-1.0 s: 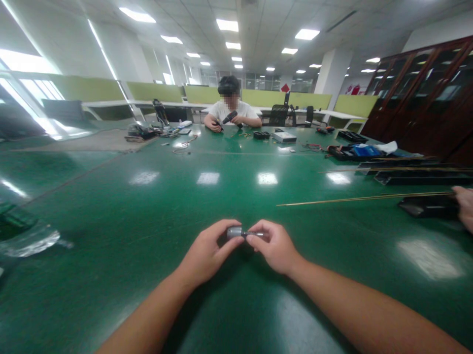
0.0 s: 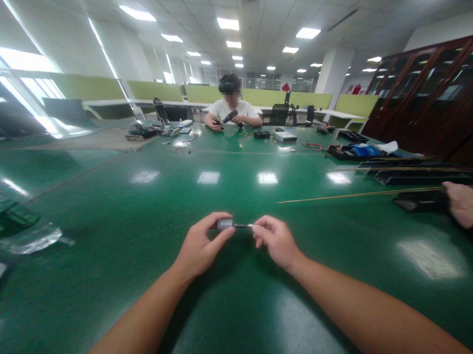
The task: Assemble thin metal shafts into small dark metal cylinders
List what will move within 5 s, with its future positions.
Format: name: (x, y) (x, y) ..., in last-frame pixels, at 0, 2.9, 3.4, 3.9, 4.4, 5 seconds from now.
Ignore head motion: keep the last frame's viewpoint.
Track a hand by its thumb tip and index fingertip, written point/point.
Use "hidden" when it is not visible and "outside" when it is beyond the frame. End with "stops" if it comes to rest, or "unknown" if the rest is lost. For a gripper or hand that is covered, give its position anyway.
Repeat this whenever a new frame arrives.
right hand: (253, 228)/(255, 233) (246, 238)/(247, 238) (248, 263)/(265, 264) (251, 255)/(260, 257) (260, 261)/(261, 254) (260, 264)/(261, 256)

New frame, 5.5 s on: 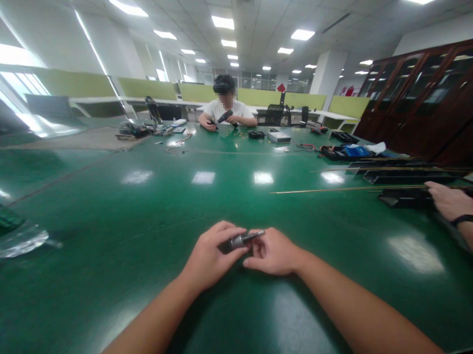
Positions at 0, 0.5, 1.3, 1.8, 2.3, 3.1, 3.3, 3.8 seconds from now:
right hand: (245, 264)/(253, 258) (244, 264)/(247, 252) (257, 231)/(250, 227) (249, 245)/(246, 234) (252, 245)/(248, 241) stops

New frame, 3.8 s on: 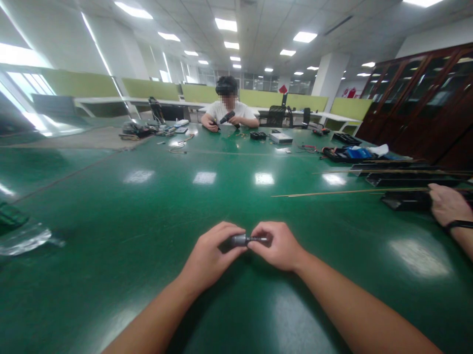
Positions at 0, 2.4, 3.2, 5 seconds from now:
left hand: (243, 246)/(246, 236) (211, 252)/(214, 236) (245, 242)/(249, 237) unknown
right hand: (251, 245)/(252, 243) (245, 236)/(247, 240) (241, 258)/(247, 257) (239, 251)/(243, 247)

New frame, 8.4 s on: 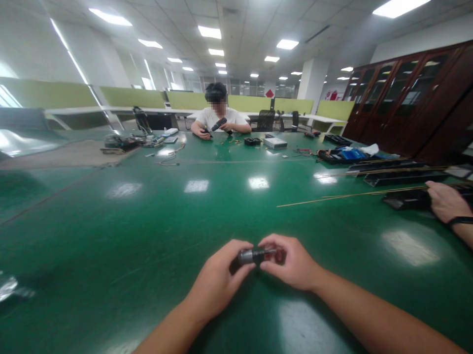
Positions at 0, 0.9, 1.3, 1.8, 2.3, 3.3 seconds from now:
right hand: (263, 267)/(259, 251) (262, 270)/(257, 247) (263, 267)/(258, 257) (264, 267)/(259, 260) stops

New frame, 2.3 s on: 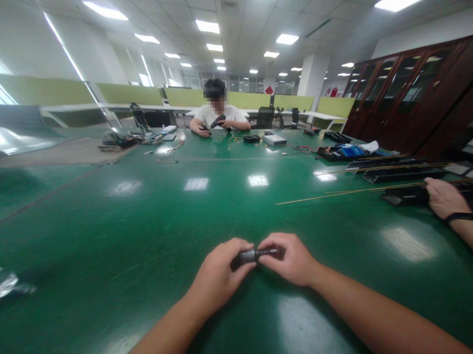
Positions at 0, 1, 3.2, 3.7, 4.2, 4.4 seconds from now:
right hand: (262, 260)/(258, 254) (262, 260)/(260, 256) (265, 253)/(264, 250) (263, 257)/(261, 253) (259, 265)/(261, 265) (259, 270)/(263, 271)

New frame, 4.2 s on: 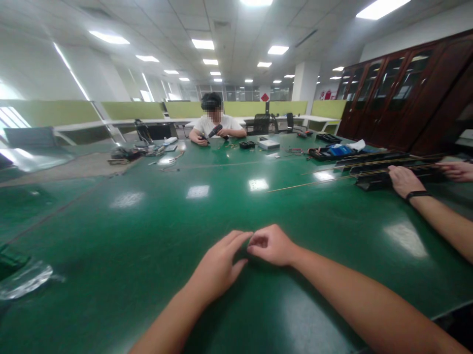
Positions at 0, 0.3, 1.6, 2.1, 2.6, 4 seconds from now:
left hand: (242, 258)/(253, 237) (249, 255)/(257, 250) unknown
right hand: (248, 251)/(251, 252) (248, 255)/(252, 257) (246, 260)/(249, 260) (246, 261)/(249, 260) (247, 261)/(251, 259) (252, 237)/(250, 246)

